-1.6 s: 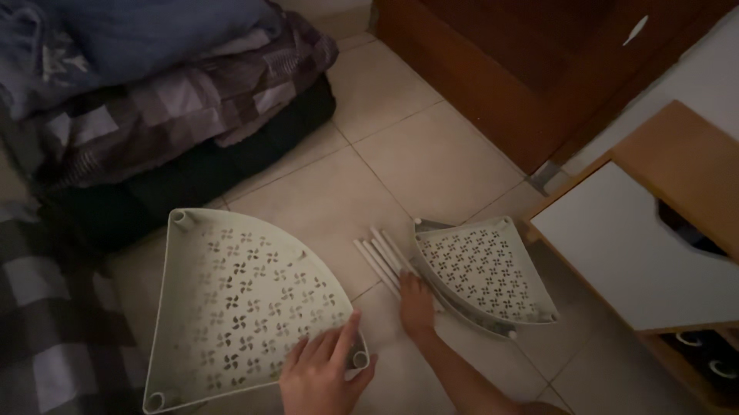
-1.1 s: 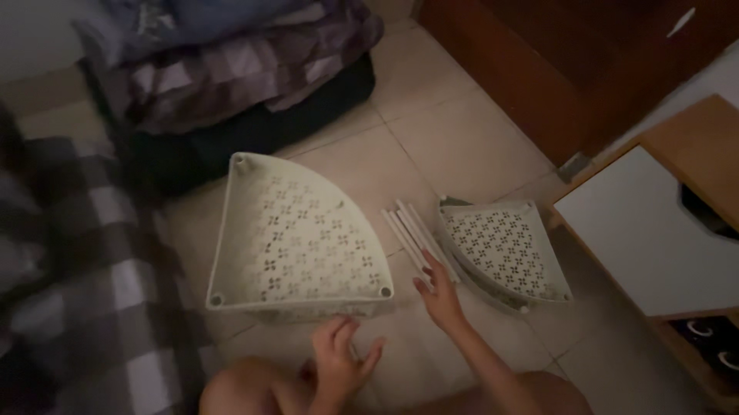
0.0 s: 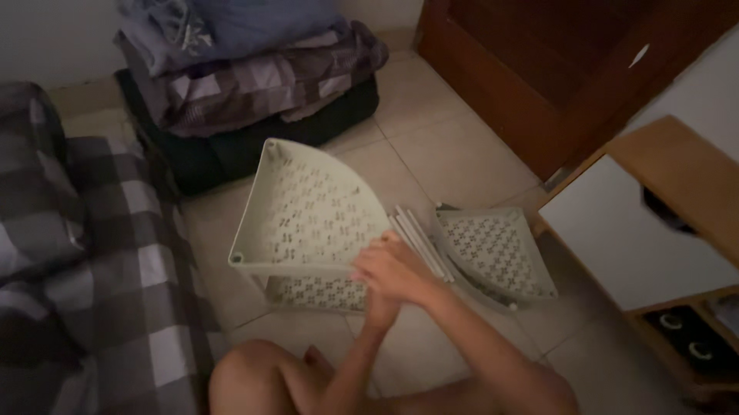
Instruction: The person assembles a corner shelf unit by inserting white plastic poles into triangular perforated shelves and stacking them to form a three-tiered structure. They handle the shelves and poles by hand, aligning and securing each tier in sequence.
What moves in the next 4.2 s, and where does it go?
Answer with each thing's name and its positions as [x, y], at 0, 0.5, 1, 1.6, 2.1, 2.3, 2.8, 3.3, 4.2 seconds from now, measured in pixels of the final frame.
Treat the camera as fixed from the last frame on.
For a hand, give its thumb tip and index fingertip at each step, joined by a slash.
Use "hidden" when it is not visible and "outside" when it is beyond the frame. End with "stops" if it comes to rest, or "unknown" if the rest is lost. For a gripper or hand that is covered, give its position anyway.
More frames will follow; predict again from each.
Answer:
triangular perforated shelf: [306, 216] [319, 225] [357, 235] [367, 234] [369, 235] [370, 232] [371, 235] [372, 244] [357, 234]
triangular perforated shelf: [314, 290] [327, 298] [374, 296] [371, 283] [376, 280] [377, 278] [381, 281] [374, 303] [342, 292]
white plastic pole: [256, 288] [278, 308] [329, 323] hidden hidden hidden hidden hidden [351, 330]
white plastic pole: hidden hidden hidden hidden hidden hidden hidden [289, 247] [274, 251]
left hand: [399, 280]/[394, 266] [366, 322]/[345, 297] [339, 302]/[336, 291] [352, 311]/[355, 311] [357, 310]/[360, 311] [359, 312]/[363, 313] [361, 313]/[366, 313] [365, 304]/[368, 297] [366, 303]/[367, 306]
right hand: [353, 281]/[362, 276] [379, 267]/[388, 260] [427, 264]/[431, 252] [337, 326]/[349, 301] [340, 321]/[349, 310] [343, 321]/[350, 310] [343, 326]/[354, 315] [331, 314]/[341, 309] [383, 309]/[401, 285]

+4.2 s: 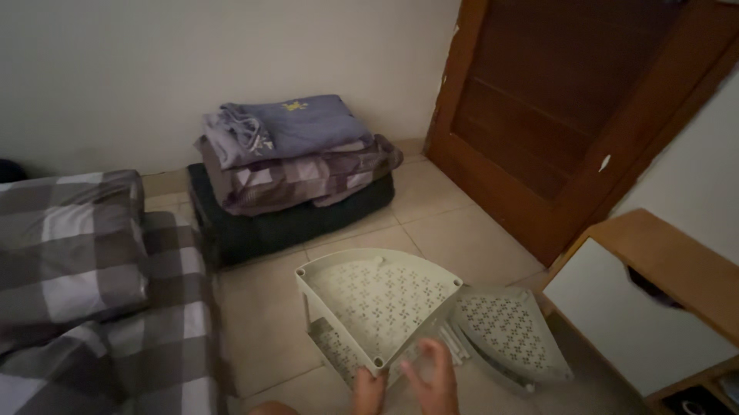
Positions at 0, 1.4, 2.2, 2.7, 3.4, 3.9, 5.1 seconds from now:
triangular perforated shelf: [379, 300] [371, 279] [364, 273] [345, 272] [358, 259] [361, 257] [497, 288]
triangular perforated shelf: [364, 352] [385, 396] [379, 392] [367, 384] [382, 369] [377, 368] [363, 337]
white plastic pole: [372, 383] [398, 337] [400, 336] [411, 335] [455, 327] [454, 329] [407, 351]
white plastic pole: hidden [439, 299] [432, 295] [415, 287] hidden hidden [397, 264]
white plastic pole: [307, 308] [305, 338] [298, 331] [297, 348] [341, 341] [338, 339] [294, 357]
left hand: [385, 364]/[385, 368] [400, 298]/[388, 303] [372, 288]/[363, 270] [291, 307]/[301, 307] [344, 308]/[349, 305] [343, 309]/[344, 304] [290, 337]/[298, 341]
right hand: [402, 356]/[419, 336] [399, 316]/[395, 326] [391, 315]/[397, 317] [403, 306]/[401, 314] [376, 310]/[385, 277] [369, 301]/[365, 277] [484, 326]/[481, 312]

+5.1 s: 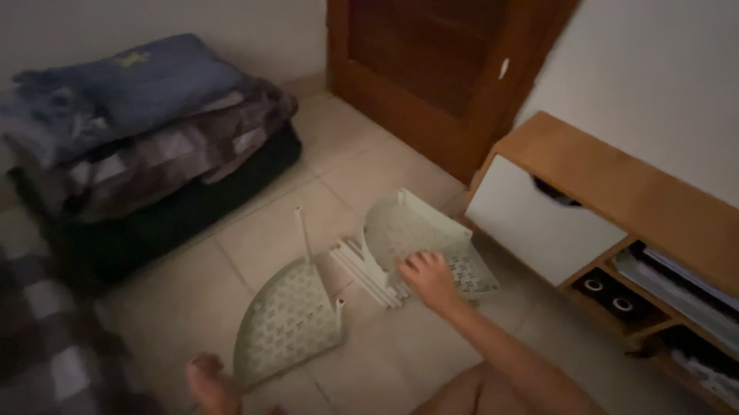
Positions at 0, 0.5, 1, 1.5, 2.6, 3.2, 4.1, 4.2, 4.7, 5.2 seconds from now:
triangular perforated shelf: [410, 234] [429, 246] stops
triangular perforated shelf: [289, 323] [283, 327] [285, 315] [286, 338] [283, 332] [290, 326] [278, 331] [275, 331] stops
white plastic pole: [339, 319] [333, 325] [341, 316] [339, 359] [336, 283] [361, 260] hidden hidden hidden hidden
white plastic pole: [305, 234] [300, 239] [304, 234] [327, 256] [321, 250] [323, 256] [351, 300] [347, 310] [337, 353] [341, 352]
white plastic pole: [211, 378] [204, 384] [216, 371] [202, 383] [196, 381] [193, 345] [190, 294] [194, 281] [226, 256] [227, 256]
left hand: [197, 359]/[212, 358] [173, 356]/[193, 358] [310, 354]/[292, 338] [337, 367]/[330, 341] [344, 373]/[324, 334] [348, 347]/[334, 323] [291, 394]/[298, 360] [302, 389]/[301, 353] [335, 363]/[325, 338] [338, 366]/[327, 342]
right hand: [406, 276]/[400, 263] [436, 291]/[431, 281] [363, 341]/[363, 309] [312, 354]/[319, 360] [328, 297]/[340, 289] [368, 264]/[364, 261] [340, 317]/[345, 309] [337, 324]/[337, 323] [317, 360]/[326, 363] [315, 357]/[319, 363]

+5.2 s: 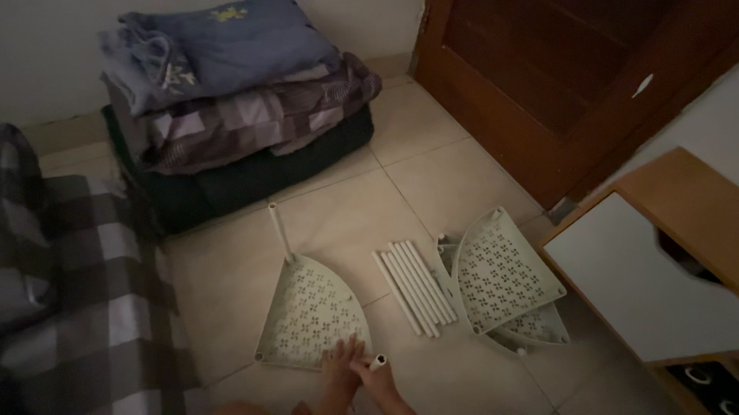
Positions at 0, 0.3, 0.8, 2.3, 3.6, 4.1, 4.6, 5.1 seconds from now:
triangular perforated shelf: [309, 317] [312, 317] [311, 319] [313, 317] [314, 327] [297, 335] stops
white plastic pole: [376, 364] [376, 369] [370, 339] hidden hidden hidden hidden hidden
white plastic pole: [281, 232] [283, 232] [283, 234] [298, 227] [366, 244] [384, 305] [388, 319] [350, 282]
left hand: [369, 373]/[361, 343] [365, 375]/[363, 341] [368, 376]/[363, 347] [368, 394]/[357, 355] [347, 358]/[350, 341] [375, 344]/[350, 311] [376, 350]/[355, 314] [374, 354]/[358, 319]
right hand: [348, 359]/[351, 365] [348, 369]/[354, 374] [345, 335]/[351, 330] [402, 408]/[412, 365] [380, 325]/[389, 297] [366, 302]/[372, 313] [364, 304]/[373, 324] [367, 308]/[374, 292]

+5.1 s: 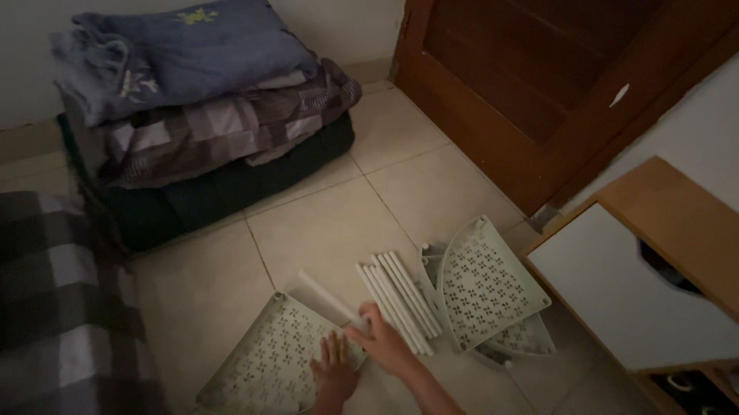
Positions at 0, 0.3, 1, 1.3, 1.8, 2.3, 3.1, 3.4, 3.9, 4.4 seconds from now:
white plastic pole: [333, 300] [380, 274] [399, 288] [399, 288] [399, 288] hidden hidden hidden hidden hidden
white plastic pole: [382, 308] [382, 308] [382, 308] [382, 308] [382, 308] [362, 309] [370, 334] [407, 330] [402, 348] [380, 352]
left hand: [359, 374]/[341, 336] [359, 376]/[339, 334] [363, 377]/[340, 336] [349, 385]/[330, 346] [292, 387]/[288, 374] [310, 400]/[311, 389] [308, 408]/[316, 399] [293, 407]/[295, 407] [294, 406]/[300, 404] [295, 403]/[301, 405]
right hand: [351, 330]/[359, 312] [400, 302]/[399, 283] [400, 353]/[398, 323] [407, 409]/[402, 375] [393, 398]/[393, 377] [375, 339]/[378, 328] [373, 355]/[376, 344] [385, 366]/[388, 349] [379, 368]/[383, 366] [370, 371]/[377, 364]

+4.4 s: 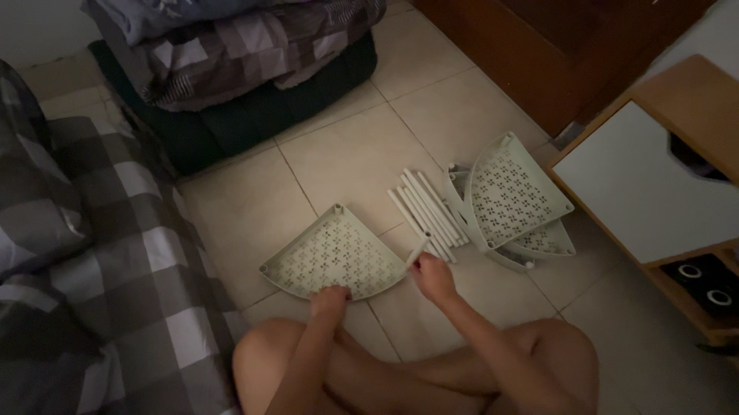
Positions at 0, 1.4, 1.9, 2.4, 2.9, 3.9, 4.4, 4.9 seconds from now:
triangular perforated shelf: [335, 256] [319, 240] [318, 236] [318, 217] [314, 227] [343, 247] [365, 248] [365, 244]
white plastic pole: [417, 252] [363, 277] [334, 293] [313, 265] [287, 280] [273, 281] [304, 283] [296, 274]
white plastic pole: [411, 219] [411, 219] [412, 226] [417, 235] [428, 267] [404, 268] [431, 268] [425, 271]
left hand: [343, 297]/[348, 300] [354, 308]/[349, 283] [344, 297]/[331, 291] [347, 291]/[331, 291] [331, 283]/[324, 266] [366, 292]/[370, 288] [389, 292]/[392, 291] [388, 290]/[389, 289]
right hand: [410, 264]/[415, 259] [370, 300]/[371, 285] [433, 256]/[434, 246] [424, 266]/[425, 253] [419, 303]/[416, 292] [397, 280]/[396, 276] [420, 280]/[419, 277] [420, 285]/[421, 282]

